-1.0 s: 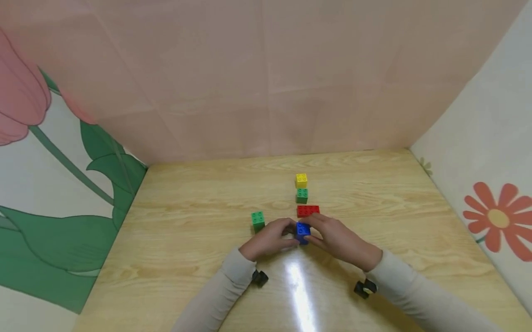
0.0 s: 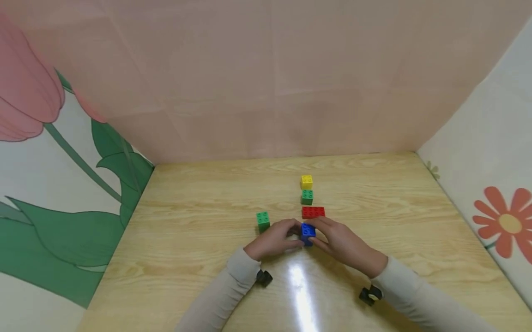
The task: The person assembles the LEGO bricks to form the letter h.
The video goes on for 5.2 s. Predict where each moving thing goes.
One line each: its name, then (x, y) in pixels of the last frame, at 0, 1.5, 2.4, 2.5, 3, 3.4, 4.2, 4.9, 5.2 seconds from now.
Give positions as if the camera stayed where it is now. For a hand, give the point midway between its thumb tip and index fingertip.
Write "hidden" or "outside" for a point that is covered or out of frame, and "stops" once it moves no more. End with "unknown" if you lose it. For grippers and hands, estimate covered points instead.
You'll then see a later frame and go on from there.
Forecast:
left hand: (315, 237) (316, 231) (306, 216) (303, 214) (290, 208) (279, 206) (275, 215) (275, 217) (277, 222)
right hand: (317, 233) (316, 227) (323, 216) (323, 216) (324, 215) (323, 217) (327, 210) (326, 213) (326, 215)

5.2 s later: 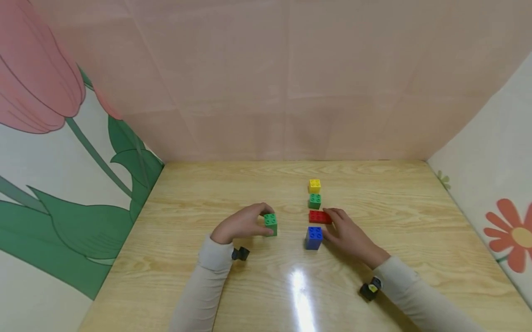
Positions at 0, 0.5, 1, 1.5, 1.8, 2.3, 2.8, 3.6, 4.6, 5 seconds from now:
green two-brick LEGO stack: (270, 224) (270, 224) (272, 227) (275, 230) (275, 230) (277, 231) (280, 232) (284, 233) (291, 238) (293, 239)
long red LEGO brick: (320, 217) (320, 218) (320, 220) (321, 219) (318, 219) (317, 217) (316, 218) (310, 223) (305, 228) (305, 229)
left hand: (284, 224) (283, 222) (284, 224) (287, 226) (288, 227) (290, 228) (293, 229) (297, 230) (305, 235) (307, 236)
right hand: (333, 219) (334, 219) (336, 222) (337, 221) (336, 222) (334, 221) (334, 221) (329, 225) (323, 230) (322, 231)

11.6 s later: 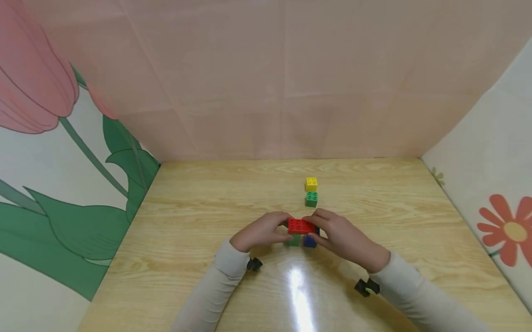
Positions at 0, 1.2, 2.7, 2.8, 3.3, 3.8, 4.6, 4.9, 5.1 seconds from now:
right hand: (316, 230) (316, 229) (315, 230) (315, 230) (316, 230) (316, 229) (319, 216) (322, 201) (322, 195)

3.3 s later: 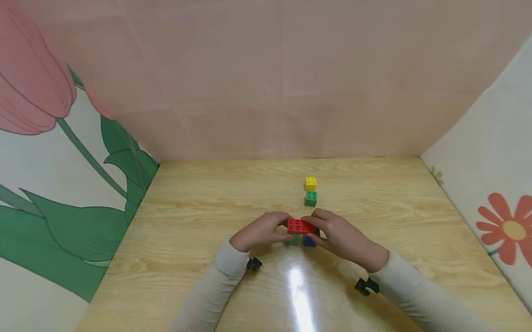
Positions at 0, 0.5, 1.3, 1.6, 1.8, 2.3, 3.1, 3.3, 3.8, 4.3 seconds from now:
right hand: (315, 230) (316, 229) (318, 216) (321, 201) (321, 195) (325, 192) (324, 198) stops

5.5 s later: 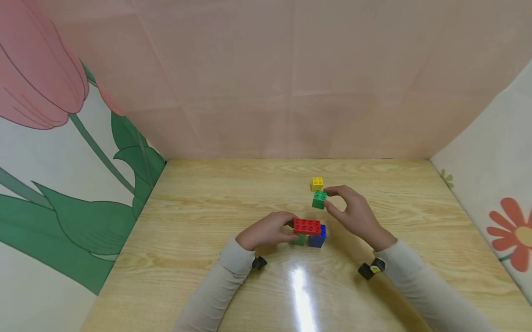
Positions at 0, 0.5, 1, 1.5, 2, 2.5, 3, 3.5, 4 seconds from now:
small green square LEGO brick: (319, 200) (316, 202) (311, 213) (309, 217) (306, 218) (305, 217) (303, 218) hidden hidden
right hand: (334, 197) (331, 200) (326, 211) (324, 217) (321, 216) (319, 215) (317, 216) unknown

